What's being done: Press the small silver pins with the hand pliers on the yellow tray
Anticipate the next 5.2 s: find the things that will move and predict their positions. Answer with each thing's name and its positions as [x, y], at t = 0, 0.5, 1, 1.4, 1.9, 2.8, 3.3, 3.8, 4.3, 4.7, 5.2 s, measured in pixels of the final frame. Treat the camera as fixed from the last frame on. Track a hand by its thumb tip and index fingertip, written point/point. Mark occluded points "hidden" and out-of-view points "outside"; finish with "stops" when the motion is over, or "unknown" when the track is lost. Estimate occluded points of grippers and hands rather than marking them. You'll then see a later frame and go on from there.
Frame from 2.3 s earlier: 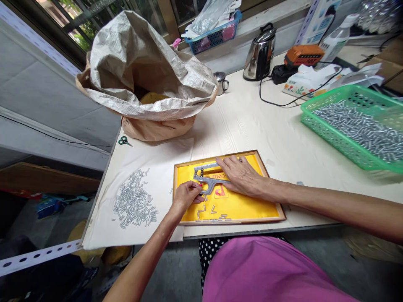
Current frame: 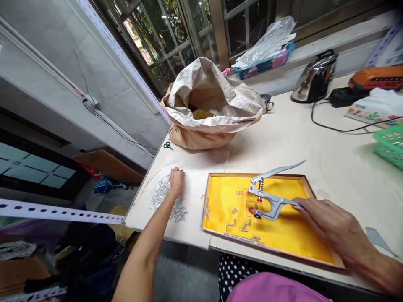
silver hand pliers: [275, 201] [262, 200] [260, 203] [259, 203] [257, 202] [258, 202] [262, 202] [264, 197] [256, 205] [272, 201] [276, 198]
left hand: [183, 174]/[184, 175] [187, 172]/[189, 173] [244, 205]/[242, 207] [247, 208]/[245, 210] [246, 206]/[247, 213] [249, 206]/[246, 211] [260, 205]/[258, 180] [262, 201]/[261, 192] [250, 179]/[252, 176] [232, 197]/[234, 197] [206, 201]/[202, 194]
right hand: [299, 213]/[293, 207] [284, 205]/[282, 205] [287, 203]/[280, 201] [282, 202]/[274, 201] [278, 203]/[270, 201] [268, 204]/[261, 176] [266, 194]/[257, 182] [272, 197]/[271, 196] [278, 202]/[274, 204] [301, 202]/[297, 206] [302, 207]/[300, 207]

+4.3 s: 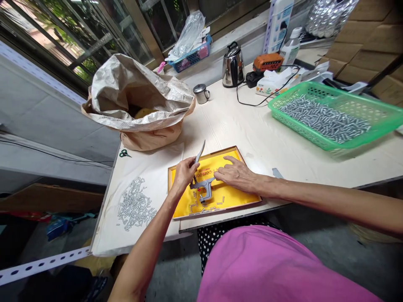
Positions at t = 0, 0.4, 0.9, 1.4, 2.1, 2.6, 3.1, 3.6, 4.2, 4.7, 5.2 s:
silver hand pliers: [207, 183] [215, 175] [218, 172] [226, 166] [224, 165] [221, 170] [211, 179] [201, 188] stops
left hand: [197, 164]/[200, 161] [189, 183]/[192, 183] [168, 196]/[164, 192] [158, 193]/[159, 196] [158, 192]/[159, 195] [162, 197]/[164, 200] [148, 202]/[152, 201] [165, 194]/[169, 195] [194, 196]/[194, 200] [195, 196]/[195, 200] [196, 200]/[196, 204]
right hand: [220, 174]/[219, 177] [231, 169]/[232, 172] [233, 172]/[233, 172] [239, 171]/[239, 172] [239, 170]/[237, 172] [237, 171]/[236, 173] unknown

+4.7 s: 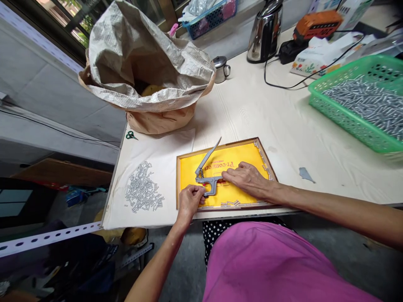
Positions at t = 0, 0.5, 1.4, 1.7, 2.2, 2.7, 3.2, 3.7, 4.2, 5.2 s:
silver hand pliers: [213, 180] [213, 182] [212, 182] [217, 182] [216, 177] [216, 187] [221, 175] [212, 173] stops
small silver pin: hidden hidden hidden hidden hidden hidden hidden [191, 179] [196, 181] [206, 183]
left hand: [205, 187]/[204, 191] [205, 191]/[204, 195] [212, 188]/[203, 175] [216, 182]/[213, 165] [218, 180]/[213, 173] [202, 162]/[205, 158] [150, 176]/[155, 176] [185, 179]/[187, 179] [193, 186]/[197, 185] [208, 181]/[205, 185]
right hand: [229, 176]/[228, 180] [222, 181]/[219, 167] [218, 177]/[209, 165] [220, 179]/[213, 165] [223, 176]/[222, 171] [234, 179]/[231, 182] [240, 173]/[239, 174] [230, 169]/[230, 171] [232, 168]/[229, 170] [232, 168]/[227, 170]

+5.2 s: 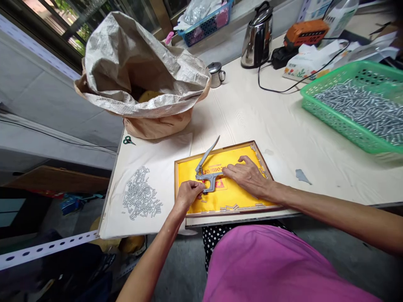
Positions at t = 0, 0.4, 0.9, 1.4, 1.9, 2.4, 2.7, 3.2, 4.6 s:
left hand: [206, 186]/[204, 190] [209, 186]/[204, 190] [209, 186]/[203, 191] [209, 186]/[203, 191] [210, 186]/[204, 191] [208, 186]/[204, 179] [205, 180]/[204, 173] [193, 179]/[195, 174] [226, 187]/[219, 171]
right hand: [230, 172]/[225, 174] [229, 173]/[225, 174] [230, 173]/[225, 174] [222, 175]/[213, 154] [221, 172]/[209, 153] [224, 175]/[213, 163] [225, 178]/[215, 158] [224, 178]/[216, 160] unknown

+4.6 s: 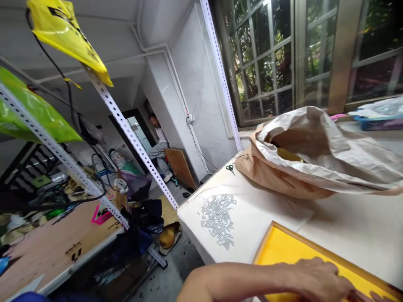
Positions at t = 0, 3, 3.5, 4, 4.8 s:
left hand: outside/[352, 298] [233, 228]/[237, 225] [227, 228]/[230, 224] [228, 221]/[232, 228] [267, 243]/[268, 242]

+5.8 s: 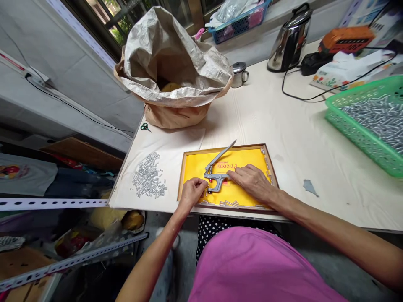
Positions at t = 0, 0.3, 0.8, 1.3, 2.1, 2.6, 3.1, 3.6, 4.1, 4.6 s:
silver hand pliers: [219, 178] [219, 178] [219, 181] [220, 182] [222, 185] [224, 186] [223, 185] [231, 173] [225, 185] [225, 186]
small silver pin: [208, 184] [209, 186] [210, 188] [211, 191] [214, 193] [214, 195] hidden hidden hidden hidden
left hand: [206, 182]/[206, 187] [209, 185]/[208, 190] [213, 188]/[208, 194] [214, 191]/[206, 197] [216, 193]/[210, 200] [217, 194]/[210, 201] [225, 191]/[218, 172] [232, 177]/[230, 169] [235, 177]/[231, 175] [223, 154]/[223, 164]
right hand: [232, 177]/[231, 178] [233, 177]/[230, 176] [234, 178]/[232, 180] [233, 180]/[231, 181] [224, 156]/[224, 158] [232, 183]/[220, 163] [232, 183]/[223, 168] [241, 171]/[238, 172] [237, 186]/[236, 172] [245, 182]/[242, 184]

